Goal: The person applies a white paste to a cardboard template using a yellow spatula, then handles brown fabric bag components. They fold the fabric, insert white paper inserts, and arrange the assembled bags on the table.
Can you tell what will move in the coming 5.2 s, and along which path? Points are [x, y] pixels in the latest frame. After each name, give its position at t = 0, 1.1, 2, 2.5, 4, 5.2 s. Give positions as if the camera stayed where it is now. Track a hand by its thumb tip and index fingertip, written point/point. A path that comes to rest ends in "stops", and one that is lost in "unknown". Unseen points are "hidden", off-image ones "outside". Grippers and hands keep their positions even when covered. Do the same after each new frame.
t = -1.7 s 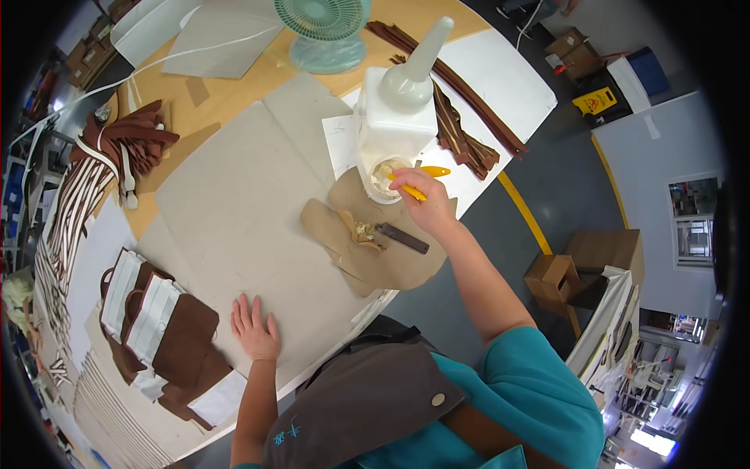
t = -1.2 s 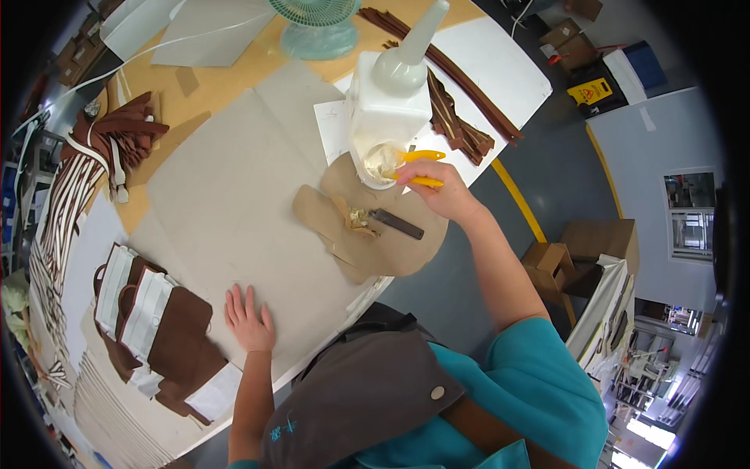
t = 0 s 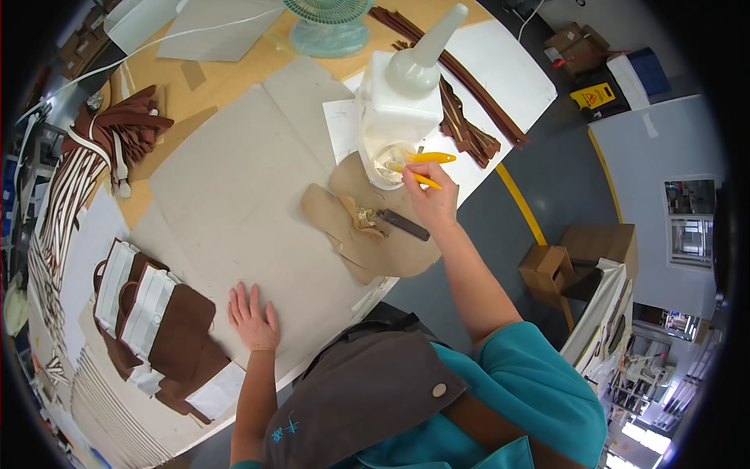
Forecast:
yellow glue brush: [416, 176] [398, 139] stops
yellow glue brush: [430, 157] [430, 157] [430, 157] [430, 157] [430, 157] [449, 156]
translucent long-necked plastic bottle: [421, 62] [421, 62] [421, 62] [444, 70] [271, 255] [271, 255]
right hand: [406, 171]/[411, 170] [389, 147]/[404, 143] [417, 125]/[426, 119] [462, 59]/[469, 62] [370, 226]/[373, 210] [405, 184]/[404, 172]

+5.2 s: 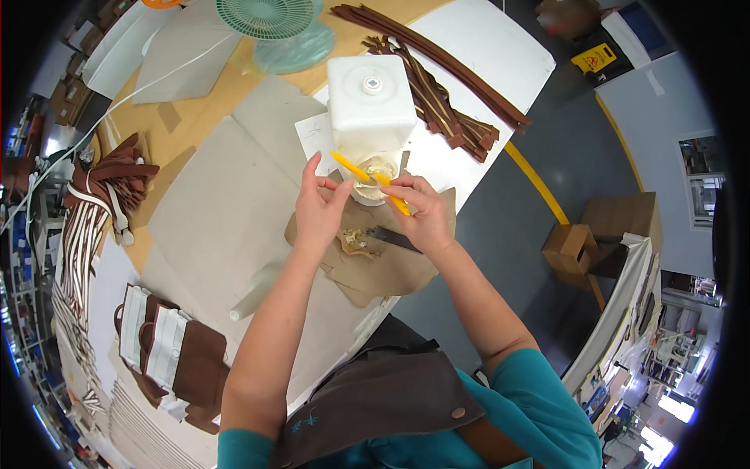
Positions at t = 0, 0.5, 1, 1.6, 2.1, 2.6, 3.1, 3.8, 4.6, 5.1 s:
yellow glue brush: [352, 168] [349, 179] [344, 181] [328, 178] stops
yellow glue brush: [393, 195] [409, 163] [410, 184] [401, 197] [414, 178] [413, 166] [411, 172] [405, 163] stops
left hand: [348, 183]/[326, 161] [355, 174]/[347, 170] [354, 177]/[337, 159] [369, 191]/[370, 173] [378, 178]/[373, 177] [371, 175]/[373, 171] [370, 174]/[370, 175] [377, 182]/[374, 182] [389, 205]/[390, 199] [387, 214]/[384, 211]
right hand: [389, 200]/[384, 188] [400, 165]/[401, 155] [405, 184]/[404, 175] [397, 201]/[393, 192] [408, 181]/[409, 171] [397, 171]/[401, 164] [398, 177]/[402, 168] [396, 162]/[403, 157] [400, 159]/[408, 157] [399, 157]/[407, 155]

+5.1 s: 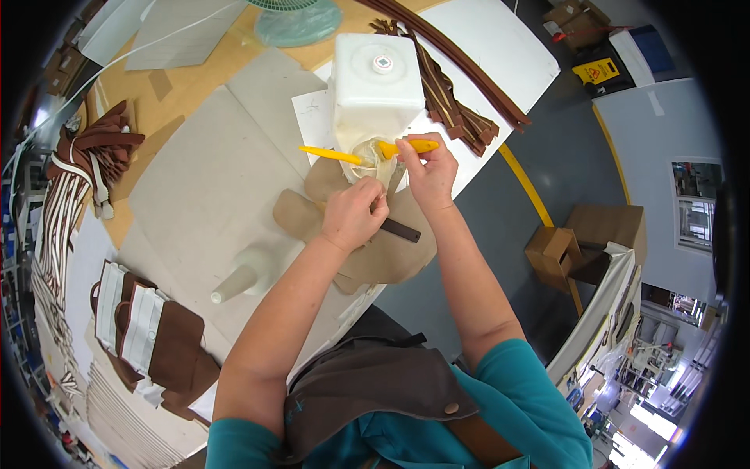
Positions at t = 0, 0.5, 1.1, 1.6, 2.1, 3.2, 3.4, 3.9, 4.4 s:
left hand: [382, 199]/[380, 197] [394, 179]/[380, 162] [374, 171]/[369, 172] [377, 191]/[377, 192] [395, 178]/[392, 179] [377, 168]/[369, 154] [377, 164]/[373, 149] [379, 162]/[377, 163] [355, 156]/[353, 158]
right hand: [401, 142]/[409, 141] [395, 143]/[399, 138] [388, 148]/[398, 140] [383, 138]/[398, 139] [392, 136]/[391, 128] [403, 149]/[405, 144] [399, 146]/[403, 142] [397, 149]/[401, 145] [399, 153]/[401, 149]

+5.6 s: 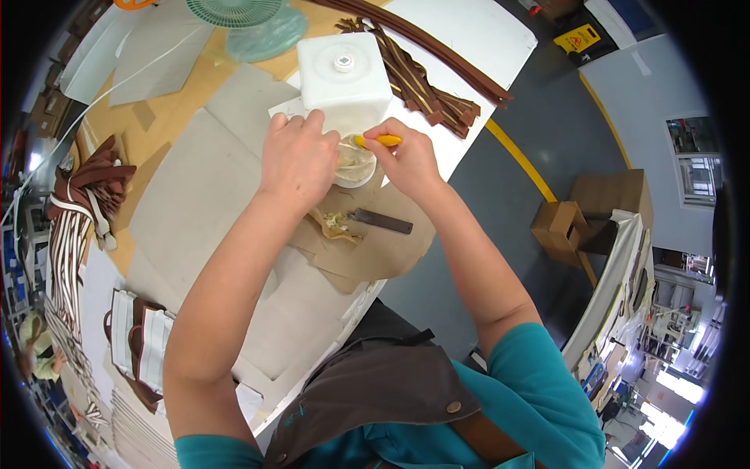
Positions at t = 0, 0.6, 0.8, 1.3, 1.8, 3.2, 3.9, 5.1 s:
yellow glue brush: [379, 141] [362, 133] stops
dark flat metal blade: [382, 220] [382, 220] [382, 220] [382, 220] [375, 219] [426, 213] [387, 209] [387, 209]
white clump of dried glue: hidden [336, 223] [301, 241] [335, 220] stops
left hand: [331, 153]/[331, 145] [331, 233]/[328, 232] [313, 247]/[306, 235] [333, 233]/[325, 209] [330, 228]/[329, 217] [348, 268]/[348, 246] [317, 235]/[311, 203] [335, 268]/[331, 270]
right hand: [371, 142]/[372, 139] [356, 137]/[360, 131] [359, 136]/[364, 128] [361, 139]/[372, 125] [385, 230]/[390, 214] [426, 222]/[434, 209] [380, 251]/[377, 234] [378, 137]/[383, 129]

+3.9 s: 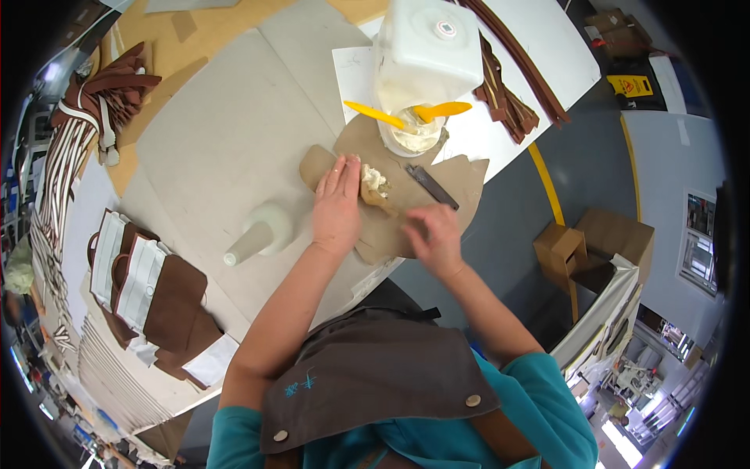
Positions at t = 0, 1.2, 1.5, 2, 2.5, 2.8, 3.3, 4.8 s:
yellow glue brush: [377, 115] [377, 115] [377, 115] [359, 117] [408, 95] [408, 100] [394, 98] [402, 104]
left hand: [350, 195]/[353, 160] [363, 234]/[358, 236] [360, 237]/[353, 239] [361, 238]/[352, 225] [362, 234]/[354, 224] [362, 235]/[354, 225] [360, 234]/[351, 225] [372, 216]/[373, 198]
right hand: [411, 228]/[415, 210] [465, 117]/[471, 111] [448, 130]/[457, 117] [362, 127]/[359, 103] [402, 105]/[407, 98] [406, 101]/[411, 98] [391, 107]/[397, 102] [392, 258]/[391, 254]

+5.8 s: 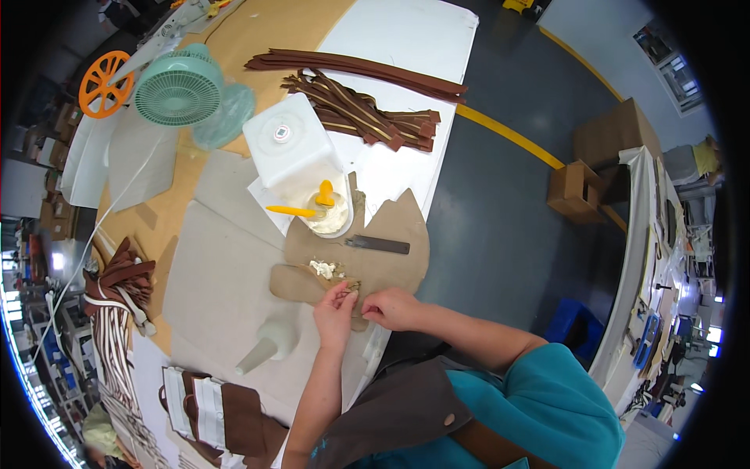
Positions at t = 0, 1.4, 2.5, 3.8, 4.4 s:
left hand: [352, 293]/[348, 282] [328, 306]/[331, 297] [337, 312]/[346, 291] [265, 375]/[274, 375] [285, 386]/[297, 383]
right hand: [370, 317]/[369, 314] [371, 308]/[372, 305] [350, 298]/[351, 307] [299, 318]/[308, 313] [268, 361]/[242, 339]

